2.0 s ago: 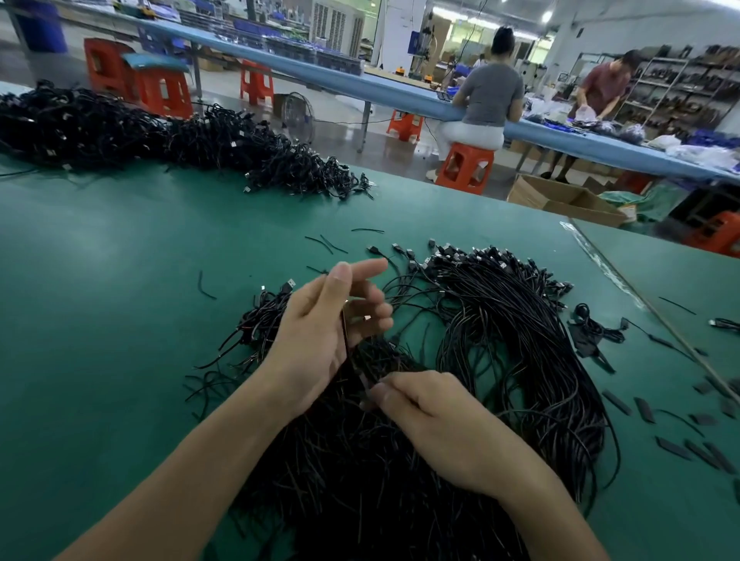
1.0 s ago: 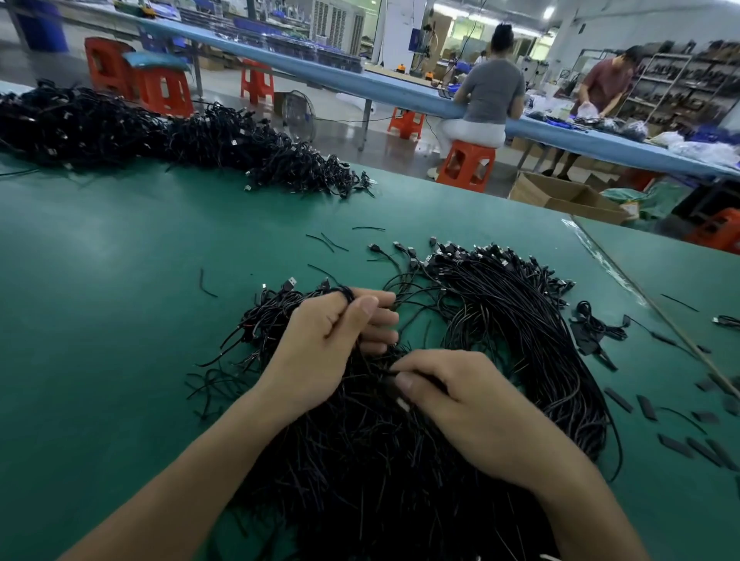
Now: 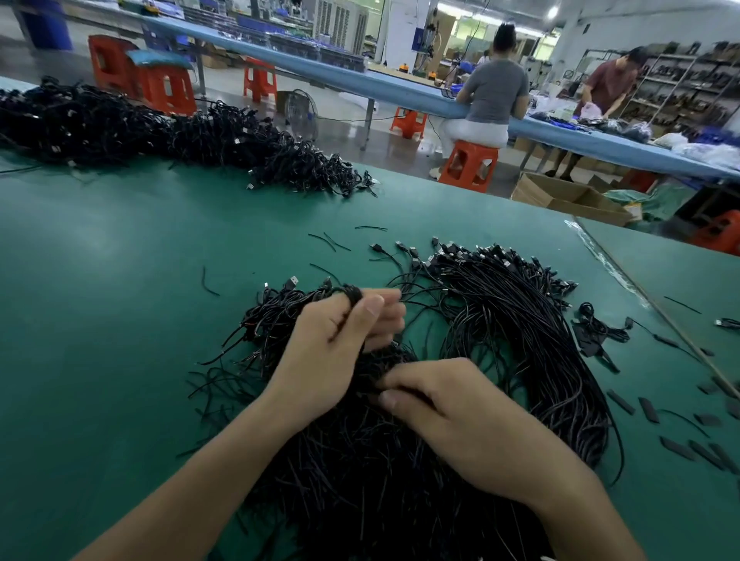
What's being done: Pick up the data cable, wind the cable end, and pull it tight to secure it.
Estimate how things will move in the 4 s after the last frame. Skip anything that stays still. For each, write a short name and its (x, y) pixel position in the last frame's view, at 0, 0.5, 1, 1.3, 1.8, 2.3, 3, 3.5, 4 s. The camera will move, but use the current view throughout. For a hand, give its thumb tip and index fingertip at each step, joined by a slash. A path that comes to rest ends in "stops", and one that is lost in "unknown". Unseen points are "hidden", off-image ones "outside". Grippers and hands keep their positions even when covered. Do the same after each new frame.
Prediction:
black USB data cable: (358, 330) (364, 386) (368, 375) (369, 384) (344, 352) (341, 348) (351, 357) (381, 371) (381, 366)
black twist tie: hidden hidden hidden hidden hidden hidden (418, 356) (394, 330) (392, 346)
left hand: (373, 300)/(398, 299) (409, 334)/(368, 392) (395, 341)/(411, 379) (391, 315)/(414, 402) (355, 311)/(342, 367) (332, 297)/(349, 357) (353, 304)/(357, 378) (391, 321)/(420, 375) (381, 316)/(419, 333)
right hand: (377, 390)/(387, 421) (396, 365)/(415, 368) (376, 362)/(398, 373) (381, 356)/(400, 366) (379, 415)/(394, 397) (398, 408)/(405, 410) (421, 354)/(423, 363) (412, 327)/(412, 327) (395, 345)/(406, 340)

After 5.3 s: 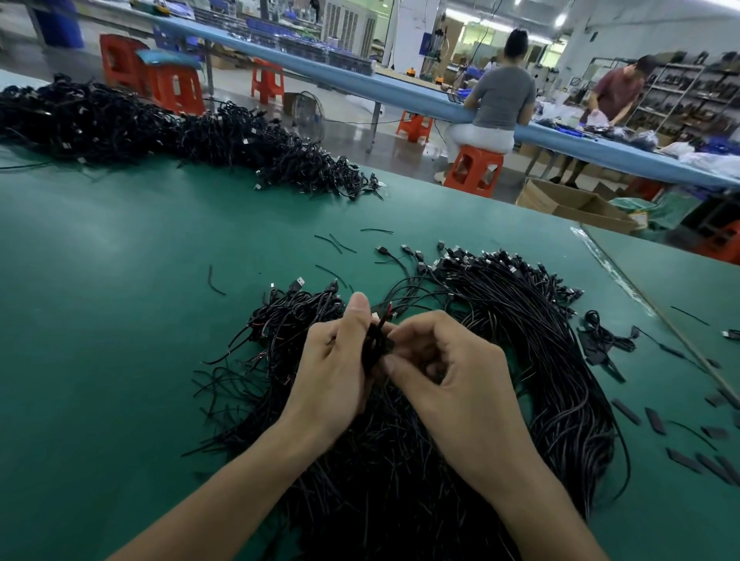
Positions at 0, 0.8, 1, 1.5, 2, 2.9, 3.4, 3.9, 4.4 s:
black USB data cable: (375, 349) (370, 403) (364, 410) (379, 407) (381, 413) (409, 346) (407, 322) (416, 335) (405, 328)
left hand: (362, 294)/(408, 349) (397, 328)/(390, 381) (403, 330)/(392, 402) (407, 435)/(429, 415) (409, 434)/(405, 415) (409, 349)/(404, 340) (365, 307)/(399, 291) (421, 357)/(389, 331) (368, 297)/(411, 322)
right hand: (382, 361)/(384, 345) (386, 382)/(376, 384) (382, 397)/(377, 399) (377, 400)/(373, 378) (392, 392)/(394, 397) (420, 338)/(418, 346) (405, 345)/(394, 350) (424, 330)/(418, 338) (404, 348)/(397, 357)

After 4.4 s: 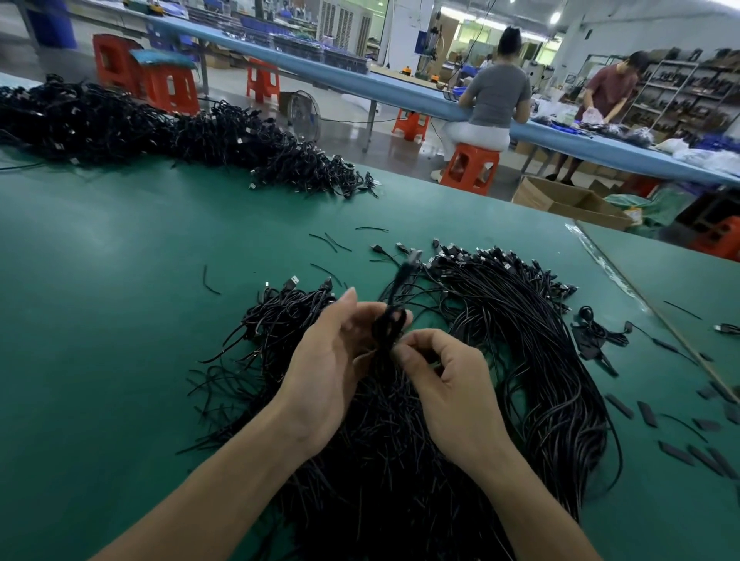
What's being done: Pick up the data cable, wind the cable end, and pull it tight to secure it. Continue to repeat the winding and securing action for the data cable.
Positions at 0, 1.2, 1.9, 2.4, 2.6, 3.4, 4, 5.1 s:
black USB data cable: (390, 322) (347, 288) (317, 297) (314, 300) (314, 300) hidden hidden hidden
black USB data cable: hidden hidden (457, 364) (402, 344) (342, 339) (401, 330) (427, 310) (385, 356)
left hand: (359, 294)/(401, 318) (356, 311)/(347, 282) (327, 295)/(318, 285) (414, 357)/(442, 326) (374, 290)/(393, 298) (397, 293)/(380, 313) (411, 307)/(381, 349) (396, 305)/(396, 385)
right hand: (396, 344)/(389, 353) (447, 373)/(450, 367) (457, 358)/(449, 368) (318, 369)/(316, 405) (366, 375)/(386, 413) (466, 335)/(449, 365) (487, 305)/(468, 312) (403, 326)/(408, 343)

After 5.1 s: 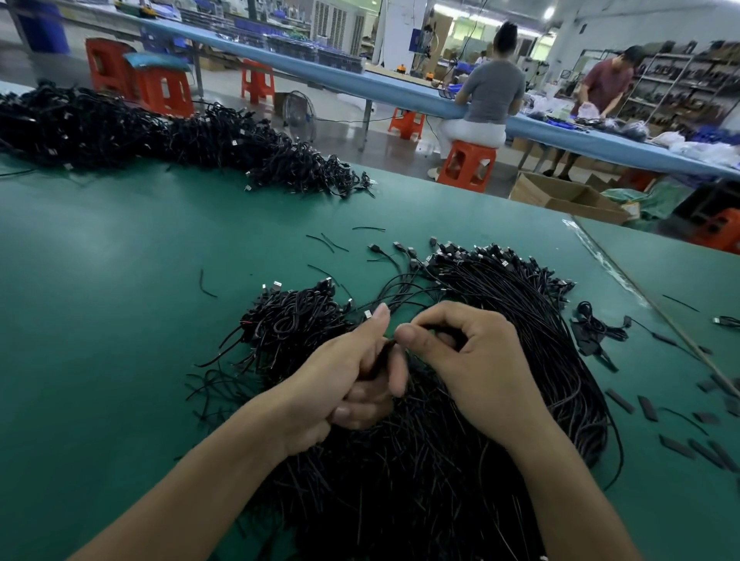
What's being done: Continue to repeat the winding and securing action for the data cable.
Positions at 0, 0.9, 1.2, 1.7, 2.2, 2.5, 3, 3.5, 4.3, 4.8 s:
black USB data cable: (382, 356) (357, 363) (335, 350) (373, 385) (375, 383) (358, 390) (329, 349) (328, 339) (346, 338) (359, 350)
left hand: (392, 305)/(393, 385) (382, 308)/(357, 375) (336, 263)/(375, 281) (400, 329)/(393, 403) (394, 344)/(379, 399) (386, 328)/(404, 378) (329, 291)/(327, 361) (320, 291)/(329, 358) (340, 294)/(370, 354) (365, 312)/(365, 372)
right hand: (399, 326)/(405, 343) (391, 337)/(396, 351) (361, 377)/(362, 403) (393, 360)/(405, 367) (384, 371)/(401, 378) (372, 352)/(390, 362) (380, 409)/(382, 405) (404, 418)/(391, 407) (398, 414)/(407, 420) (403, 357)/(413, 364)

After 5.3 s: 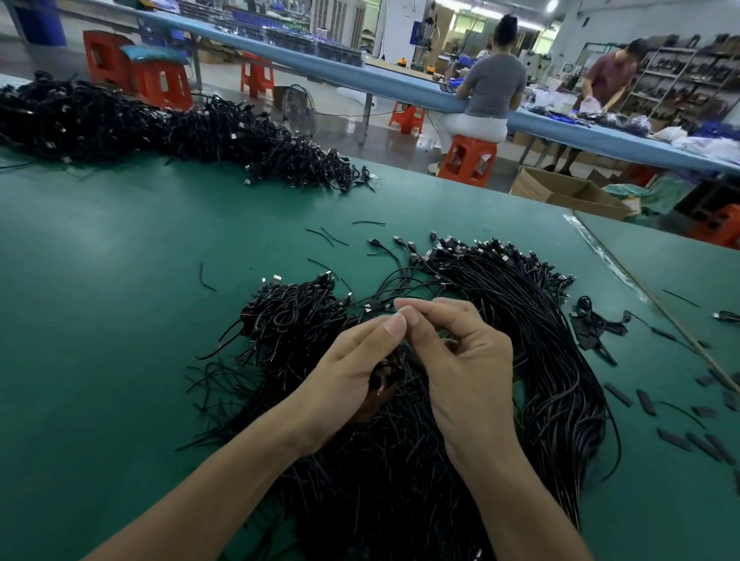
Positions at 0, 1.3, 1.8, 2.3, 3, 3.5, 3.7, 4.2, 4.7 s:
black USB data cable: (382, 372) (354, 391) (374, 399) (373, 405) (375, 364) (401, 335) (387, 316) (385, 310) (395, 315)
left hand: (401, 318)/(440, 326) (385, 346)/(381, 374) (413, 458)/(408, 415) (411, 449)/(401, 426) (400, 342)/(406, 347) (412, 342)/(414, 355) (400, 329)/(411, 325) (402, 332)/(383, 276) (379, 348)/(419, 342)
right hand: (407, 316)/(398, 303) (362, 374)/(359, 375) (367, 384)/(367, 373) (365, 383)/(371, 384) (397, 331)/(399, 336) (407, 325)/(405, 333) (405, 317)/(398, 328) (407, 324)/(396, 337) (405, 322)/(399, 325)

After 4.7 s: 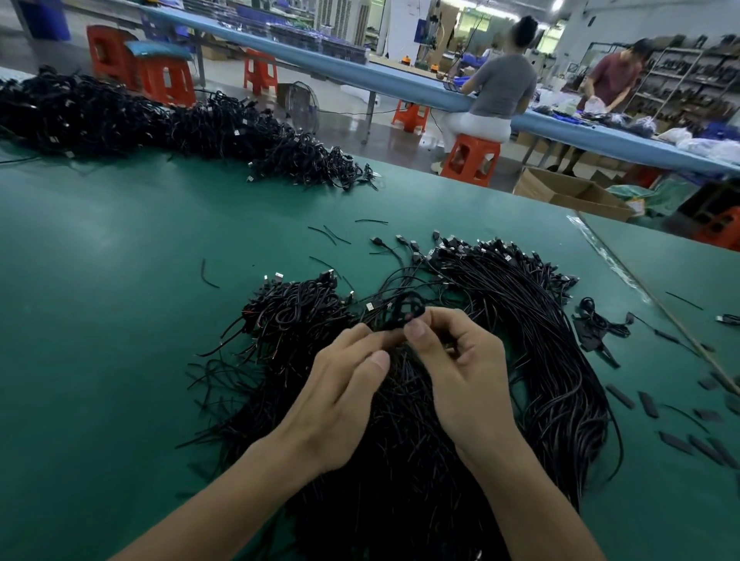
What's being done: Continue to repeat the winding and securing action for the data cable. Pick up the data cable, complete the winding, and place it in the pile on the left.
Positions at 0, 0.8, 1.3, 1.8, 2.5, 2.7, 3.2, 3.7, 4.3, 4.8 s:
black USB data cable: (399, 315) (396, 370) (389, 334) (403, 332) (312, 287) (301, 296) (292, 299) stops
black USB data cable: hidden hidden hidden hidden hidden (473, 346) (454, 324) (358, 330) (408, 333) (421, 310)
left hand: (381, 348)/(422, 342) (381, 362)/(409, 340) (356, 320)/(405, 345) (398, 358)/(408, 349) (309, 290)/(313, 275) (317, 297)/(316, 290) (400, 334)/(406, 297) (358, 302)/(373, 317) (407, 302)/(393, 318) (409, 330)/(383, 359)
right hand: (407, 321)/(402, 325) (400, 335)/(400, 342) (395, 338)/(395, 348) (400, 353)/(397, 372) (456, 374)/(466, 390) (472, 349)/(466, 364) (466, 314)/(453, 335) (379, 337)/(416, 378) (425, 307)/(402, 336) (475, 293)/(463, 326)

